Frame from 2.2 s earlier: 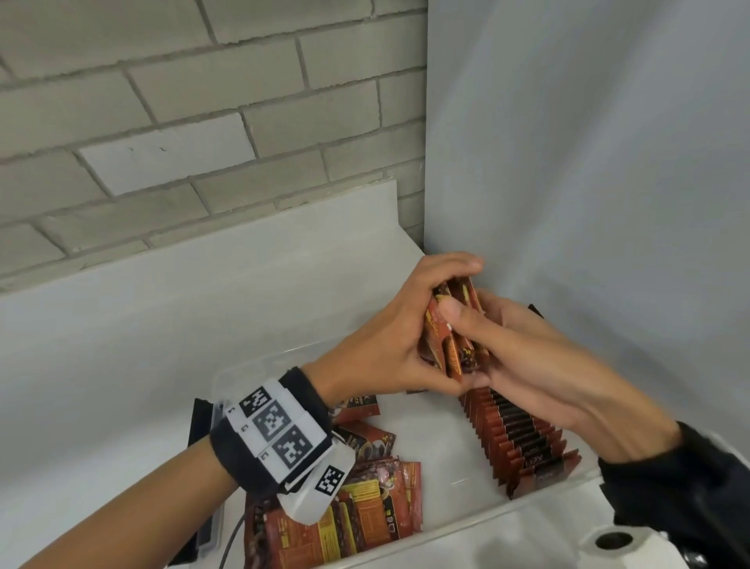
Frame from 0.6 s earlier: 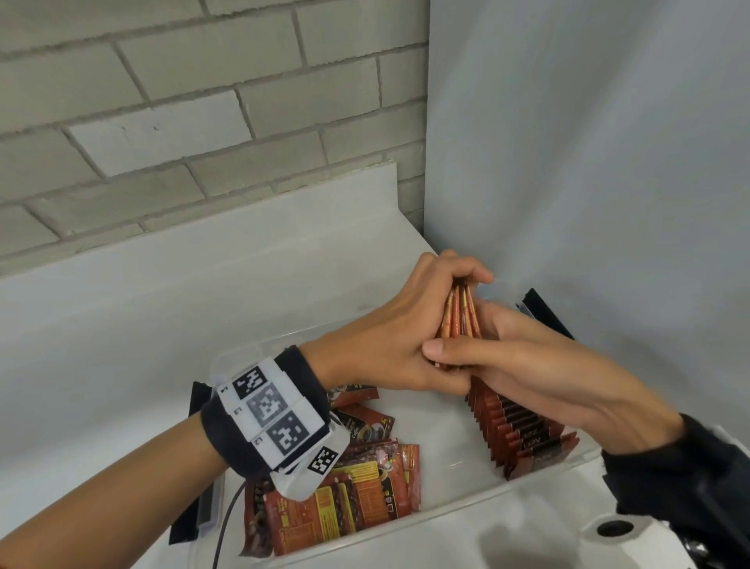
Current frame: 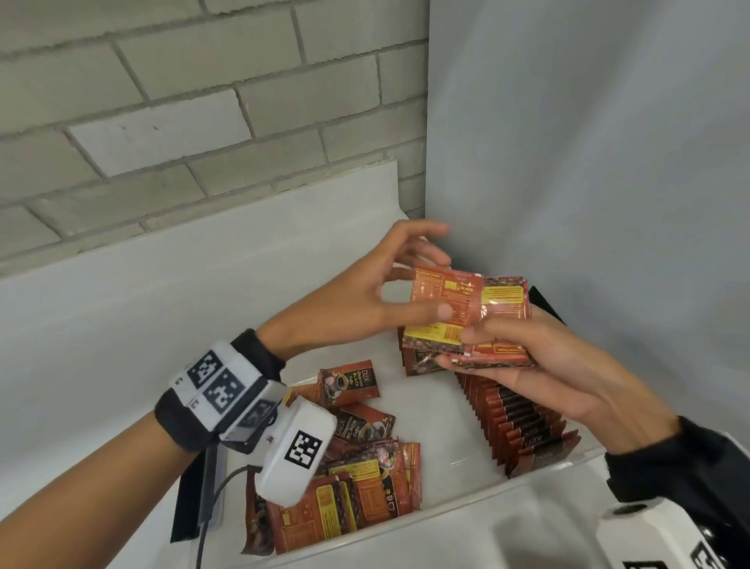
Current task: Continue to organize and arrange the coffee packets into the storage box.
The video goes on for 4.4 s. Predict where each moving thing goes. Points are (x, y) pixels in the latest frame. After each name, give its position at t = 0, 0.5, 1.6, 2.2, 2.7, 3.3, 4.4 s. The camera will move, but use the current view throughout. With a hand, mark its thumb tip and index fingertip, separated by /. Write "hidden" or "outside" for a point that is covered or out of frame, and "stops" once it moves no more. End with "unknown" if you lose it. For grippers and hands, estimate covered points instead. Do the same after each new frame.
stack of red coffee packets: (498, 323) (494, 332) (566, 301) (563, 304) (543, 313) (506, 352) (540, 314)
red coffee packet: (443, 310) (460, 305) (424, 343) (430, 359) (432, 360) (433, 358) hidden
red coffee packet: hidden hidden hidden hidden hidden (481, 305) (439, 349)
left hand: (454, 309)/(450, 235) (426, 302)/(426, 290) (406, 329)/(433, 312) (421, 345)/(446, 352) (436, 344)/(456, 341) (457, 286)/(463, 269) (422, 358)/(445, 350)
right hand: (451, 342)/(432, 302) (504, 261)/(450, 295) (538, 282)/(528, 258) (543, 279)/(527, 259) (518, 300)/(499, 273) (516, 303)/(454, 296) (504, 294)/(497, 268)

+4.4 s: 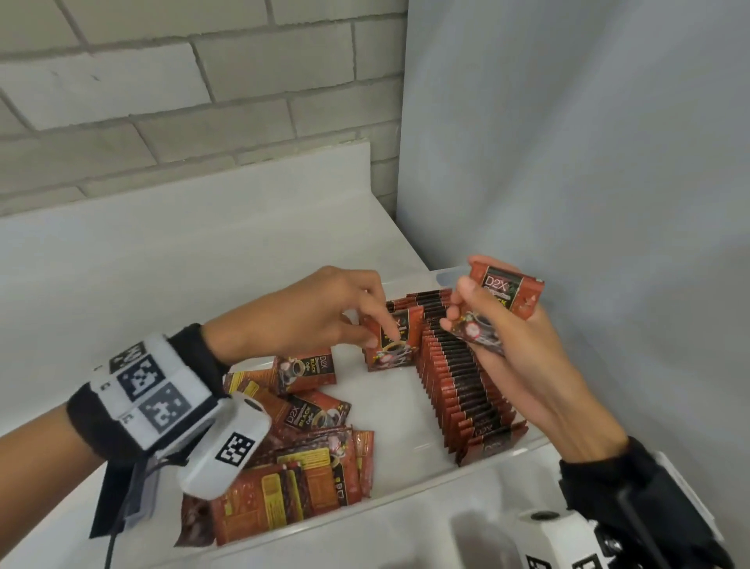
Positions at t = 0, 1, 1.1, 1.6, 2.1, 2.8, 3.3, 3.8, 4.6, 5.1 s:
stack of red coffee packets: (497, 305) (484, 312) (479, 314) (476, 330) (489, 313) (495, 311) (490, 315) (475, 326) (481, 336) (483, 328)
red coffee packet: (395, 337) (395, 350) (394, 351) (386, 355) hidden hidden hidden hidden hidden hidden
red coffee packet: hidden hidden hidden (420, 331) (406, 325) (390, 352) stops
red coffee packet: hidden hidden hidden hidden hidden hidden hidden (452, 312) (427, 328) (429, 323)
left hand: (379, 345)/(402, 338) (386, 361)/(413, 350) (389, 359)/(414, 346) (436, 294)/(436, 262) (399, 308)/(428, 301) (382, 353)/(417, 349) (391, 365)/(420, 351) (413, 269)/(419, 279) (411, 307)/(429, 301) (418, 313)/(427, 292)
right hand: (462, 283)/(459, 257) (488, 280)/(454, 265) (474, 291)/(447, 271) (433, 319)/(423, 283) (447, 301)/(451, 266) (470, 280)/(463, 259) (480, 285)/(463, 276) (448, 301)/(431, 284) (446, 310)/(423, 296) (435, 323)/(435, 283)

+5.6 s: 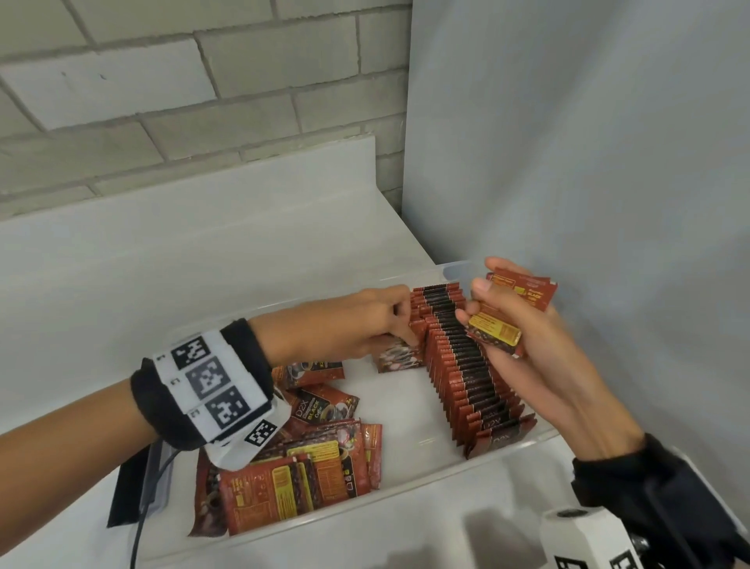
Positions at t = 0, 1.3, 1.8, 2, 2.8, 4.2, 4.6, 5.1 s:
stack of red coffee packets: (510, 311) (479, 321) (488, 325) (476, 333) (490, 324) (489, 321) (501, 305) (479, 322)
red coffee packet: hidden (458, 320) (450, 303) (448, 283) (442, 328) (402, 357) stops
red coffee packet: hidden hidden hidden hidden hidden (480, 329) (459, 322) (439, 292)
left hand: (393, 342)/(424, 344) (435, 274)/(439, 267) (448, 297)/(456, 266) (437, 286)/(440, 274) (434, 317)/(445, 297) (409, 361)/(427, 361) (430, 355)/(423, 332) (426, 294)/(445, 278)
right hand: (479, 282)/(478, 254) (457, 304)/(440, 276) (476, 281)/(443, 267) (510, 270)/(433, 275) (446, 320)/(435, 270) (483, 290)/(453, 268) (472, 284)/(447, 274) (527, 256)/(441, 273)

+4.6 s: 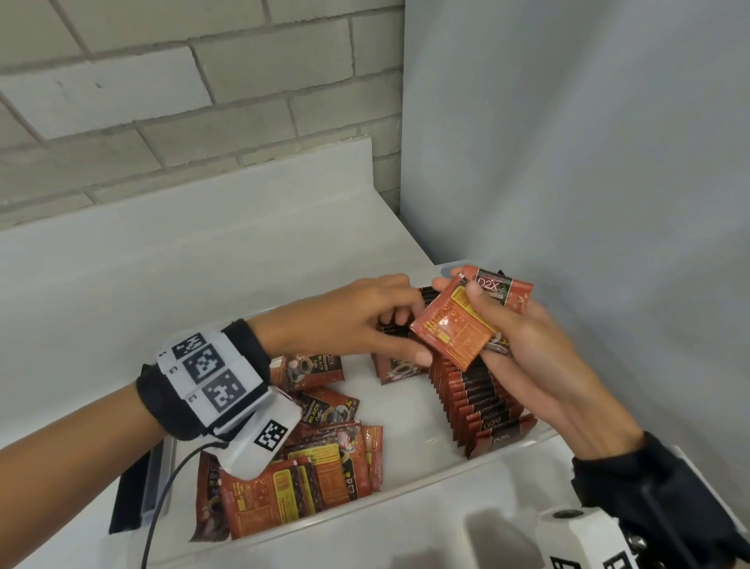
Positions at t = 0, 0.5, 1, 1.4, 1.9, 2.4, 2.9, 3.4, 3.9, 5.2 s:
stack of red coffee packets: (498, 305) (476, 322) (489, 322) (484, 322) (492, 312) (484, 315) (435, 324) (405, 366) (401, 355) hidden
red coffee packet: (457, 323) (435, 293) (439, 322) (424, 326) (398, 355) (404, 365) (401, 368) hidden hidden hidden
left hand: (428, 356)/(421, 333) (422, 295)/(441, 278) (397, 296)/(442, 299) (411, 316)/(425, 308) (401, 351)/(420, 341) (408, 364)/(425, 355) (417, 304)/(418, 303) (395, 355)/(398, 350) (352, 359)/(378, 343) (326, 351)/(348, 341)
right hand: (468, 284)/(444, 275) (522, 255)/(437, 274) (447, 304)/(424, 289) (435, 330)/(423, 309) (459, 285)/(446, 290) (461, 311)/(448, 296) (428, 333)/(424, 301) (389, 400)/(386, 390) (385, 390)/(378, 375) (377, 393)/(377, 402)

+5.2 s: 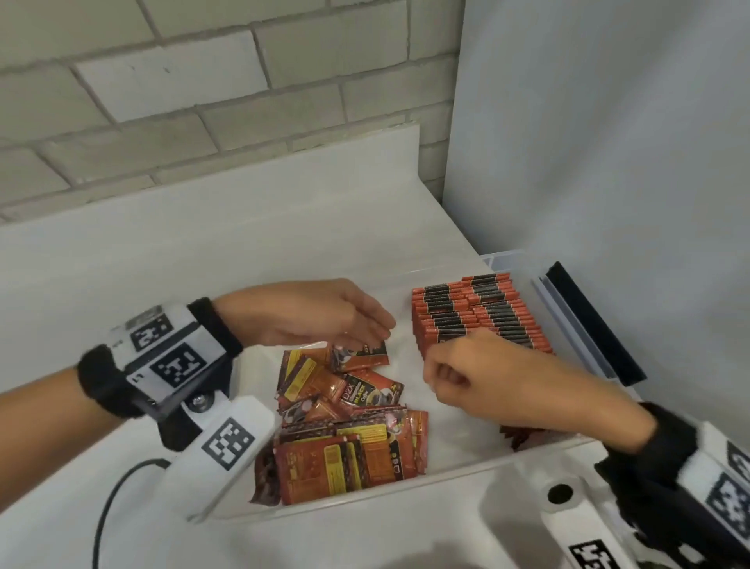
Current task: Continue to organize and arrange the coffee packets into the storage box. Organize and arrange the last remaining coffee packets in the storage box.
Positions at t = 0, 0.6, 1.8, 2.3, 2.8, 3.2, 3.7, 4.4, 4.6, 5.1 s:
second stack of red coffee packets: (381, 436) (347, 429) (449, 372) (465, 312) (478, 295) (460, 313) (461, 280) (462, 279) (465, 276) (464, 269)
red coffee packet: hidden (355, 376) (382, 430) (384, 326) (425, 307) hidden hidden hidden hidden hidden
left hand: (377, 336)/(398, 328) (351, 371)/(388, 350) (355, 427)/(348, 414) (395, 322)/(416, 329) (449, 236)/(461, 291) (466, 291)/(464, 284) (453, 272)/(469, 234) (456, 274)/(472, 229) (459, 264)/(475, 235) (437, 236)/(463, 213)
right hand: (427, 380)/(426, 390) (366, 440)/(390, 429) (446, 381)/(432, 360) (467, 320)/(445, 288) (477, 302)/(467, 263) (444, 314)/(461, 253) (466, 296)/(468, 232) (468, 293)/(471, 253) (473, 288)/(472, 250) (484, 285)/(485, 267)

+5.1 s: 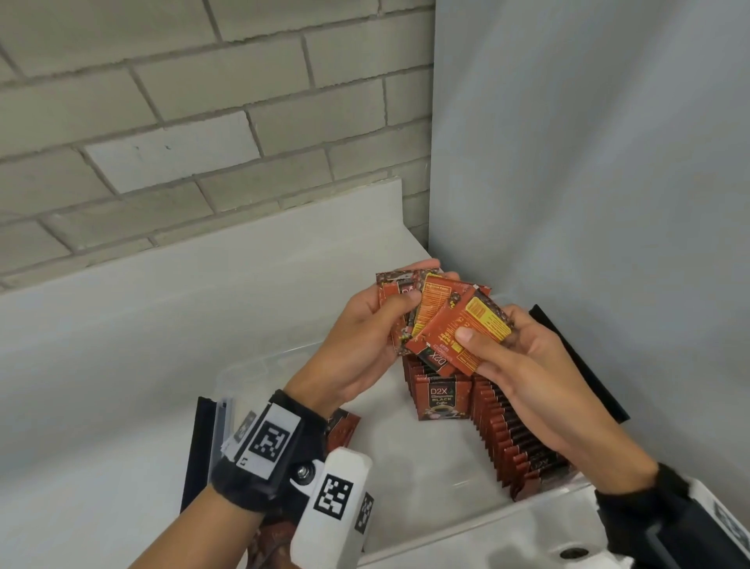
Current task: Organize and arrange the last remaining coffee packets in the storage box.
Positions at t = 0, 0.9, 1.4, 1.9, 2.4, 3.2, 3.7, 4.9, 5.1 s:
second stack of red coffee packets: (445, 320) (466, 308) (449, 322) (469, 329) (483, 340) (468, 324) (473, 334) (514, 345) (518, 359)
red coffee packet: hidden hidden hidden hidden hidden hidden hidden (486, 324) (494, 304)
left hand: (418, 290)/(441, 268) (435, 315)/(432, 261) (430, 275)/(431, 279) (443, 261)/(477, 300) (495, 403)/(532, 275) (493, 369)/(491, 261) (504, 392)/(475, 263) (466, 327)/(477, 287) (459, 311)/(471, 279)
right hand: (464, 335)/(466, 316) (501, 298)/(489, 278) (472, 326)/(476, 297) (477, 325)/(456, 301) (452, 332)/(456, 296) (462, 315)/(434, 303) (451, 333)/(437, 288) (492, 347)/(462, 319) (568, 314)/(470, 318)

